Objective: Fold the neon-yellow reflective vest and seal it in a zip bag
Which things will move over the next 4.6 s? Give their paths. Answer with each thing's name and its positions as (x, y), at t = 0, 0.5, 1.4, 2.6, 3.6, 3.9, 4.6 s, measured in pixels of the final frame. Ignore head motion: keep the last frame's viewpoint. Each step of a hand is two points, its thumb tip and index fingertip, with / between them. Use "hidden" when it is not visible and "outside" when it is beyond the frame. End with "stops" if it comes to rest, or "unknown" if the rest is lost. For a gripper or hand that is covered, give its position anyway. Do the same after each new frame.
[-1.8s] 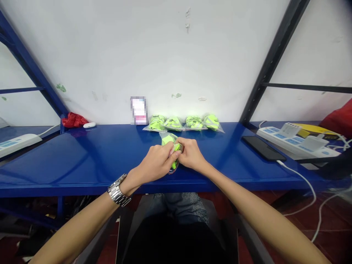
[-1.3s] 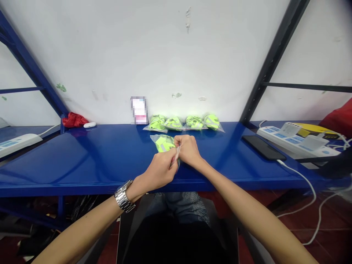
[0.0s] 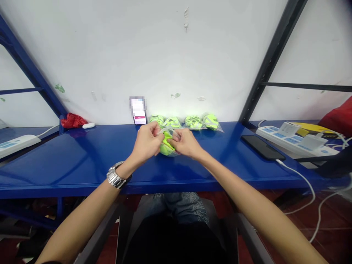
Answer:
neon-yellow reflective vest: (167, 144) (179, 139) (183, 136) (180, 140) (182, 138) (180, 141) (180, 142)
clear zip bag: (168, 142) (179, 136) (183, 134) (180, 138) (183, 137) (180, 140) (182, 140)
left hand: (164, 137)/(156, 136) (169, 126)/(164, 125) (177, 125)/(179, 122) (175, 127)/(178, 128) (172, 124)/(174, 124) (171, 123)/(174, 122) (170, 123)/(172, 127)
right hand: (169, 143)/(179, 142) (178, 122)/(182, 121) (189, 121)/(191, 124) (184, 129)/(181, 127) (184, 126)/(183, 123) (180, 124)/(180, 123) (184, 130)/(178, 127)

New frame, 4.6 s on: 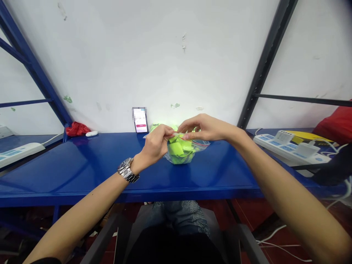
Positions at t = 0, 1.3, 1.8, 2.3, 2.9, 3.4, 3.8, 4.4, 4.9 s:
left hand: (170, 133)/(172, 136) (162, 143)/(169, 144) (169, 132)/(170, 132) (169, 133)/(170, 137) (164, 134)/(164, 134) (163, 134)/(163, 137) (162, 137)/(164, 141) (165, 134)/(163, 134) (167, 134)/(166, 128)
right hand: (184, 139)/(178, 136) (175, 145)/(176, 145) (182, 134)/(179, 134) (169, 143)/(172, 139) (184, 139)/(181, 128) (191, 147)/(190, 148) (192, 148)/(196, 147) (197, 134)/(193, 126) (191, 134)/(193, 138)

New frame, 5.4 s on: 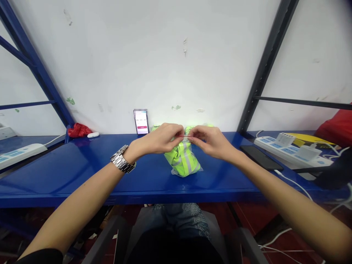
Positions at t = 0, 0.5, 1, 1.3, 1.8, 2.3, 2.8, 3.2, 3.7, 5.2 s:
right hand: (189, 140)/(189, 140) (189, 141)/(190, 140) (189, 141)/(190, 141) (192, 140)/(191, 141) (190, 139)/(189, 140) (191, 140)/(188, 139) (191, 140)/(189, 141) (197, 140)/(192, 142) (194, 138)/(191, 141) (191, 142)/(187, 145)

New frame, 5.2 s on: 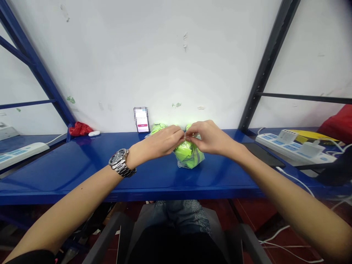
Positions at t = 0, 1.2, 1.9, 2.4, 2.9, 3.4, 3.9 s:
neon-yellow reflective vest: (189, 153) (183, 153) (184, 151) (186, 153) (175, 157) (166, 160) (153, 152)
clear zip bag: (189, 152) (183, 152) (184, 149) (186, 152) (175, 157) (166, 159) (153, 152)
left hand: (184, 140)/(180, 144) (172, 139)/(175, 142) (169, 138)/(172, 141) (167, 143)/(171, 146) (169, 149)/(169, 152) (170, 168)/(172, 144) (150, 161)/(149, 144)
right hand: (192, 139)/(187, 142) (194, 139)/(188, 141) (193, 137)/(188, 140) (195, 141)/(192, 145) (180, 148)/(174, 150) (173, 150)/(169, 155) (177, 138)/(173, 128)

